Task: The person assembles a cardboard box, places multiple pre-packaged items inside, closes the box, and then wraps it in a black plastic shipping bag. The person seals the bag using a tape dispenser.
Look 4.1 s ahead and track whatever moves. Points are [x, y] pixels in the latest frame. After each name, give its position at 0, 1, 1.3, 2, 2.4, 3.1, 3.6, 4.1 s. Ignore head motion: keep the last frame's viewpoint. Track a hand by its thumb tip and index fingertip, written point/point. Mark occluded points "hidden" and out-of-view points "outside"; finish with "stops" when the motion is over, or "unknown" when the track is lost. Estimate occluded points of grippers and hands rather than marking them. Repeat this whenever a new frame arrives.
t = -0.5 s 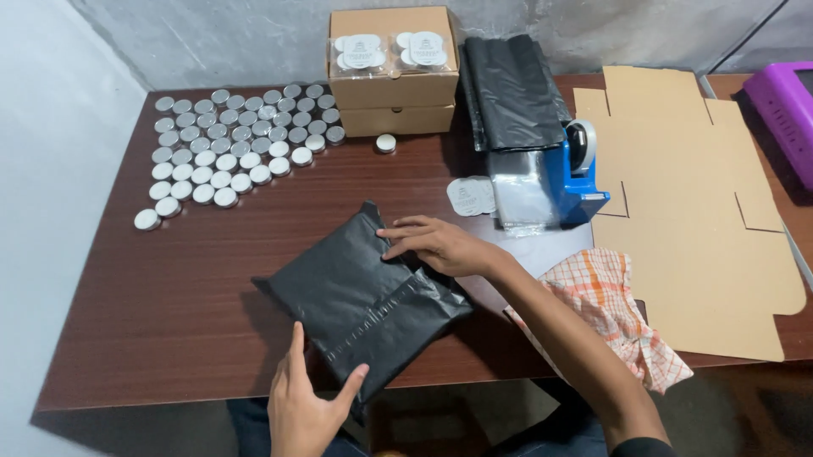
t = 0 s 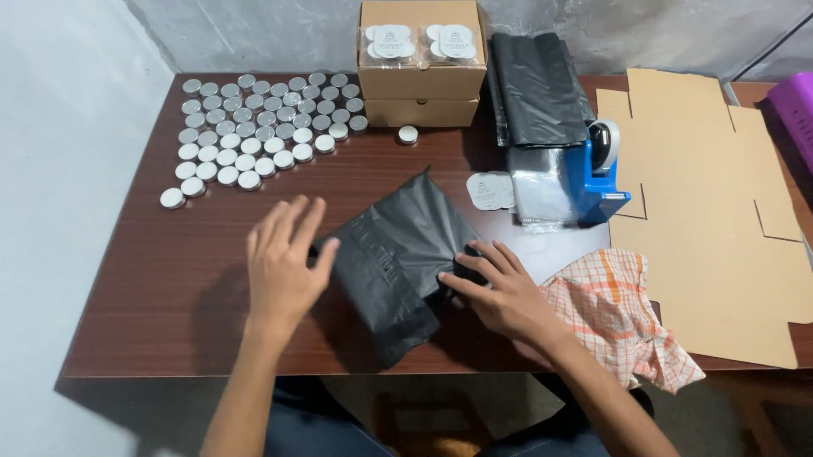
left hand: [342, 253]/[328, 209] [389, 347]/[356, 329] [371, 338]/[366, 341] [392, 320]/[391, 301] [392, 317]/[392, 301] [392, 315]/[391, 302] [392, 317]/[389, 303] [399, 315]/[389, 302]
right hand: [461, 293]/[443, 276] [417, 309]/[401, 303] [418, 308]/[413, 310] [520, 282]/[521, 276] [620, 185]/[613, 193] [611, 207]/[605, 209] [543, 288]/[541, 289] [435, 324]/[429, 320]

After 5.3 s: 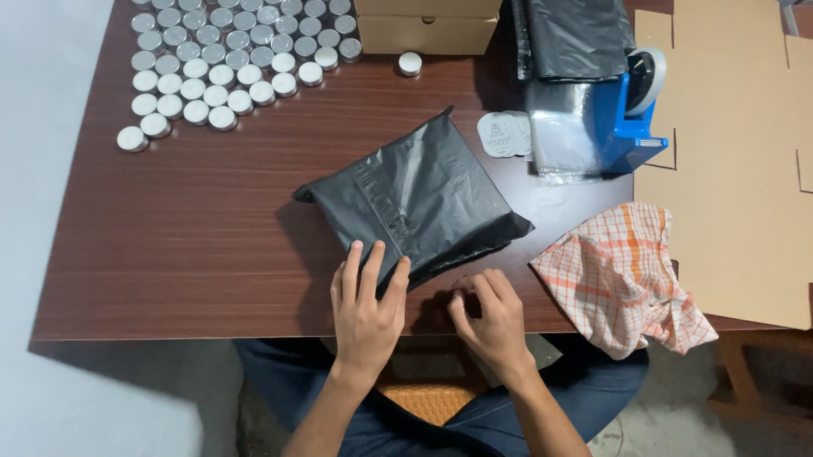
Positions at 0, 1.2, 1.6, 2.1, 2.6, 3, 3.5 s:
black plastic-wrapped package: [410, 199] [411, 189] [409, 191] [408, 198] [405, 208] [393, 233] [384, 237]
left hand: [403, 278]/[403, 258] [405, 273]/[398, 254] [406, 274]/[398, 255] [374, 305]/[369, 315] [367, 315]/[361, 320] [385, 330]/[333, 286] [388, 329]/[335, 268]
right hand: [460, 289]/[459, 290] [435, 261]/[455, 258] [434, 262]/[450, 244] [427, 261]/[434, 226] [450, 254]/[442, 226] [449, 233]/[448, 179] [436, 314]/[449, 258]

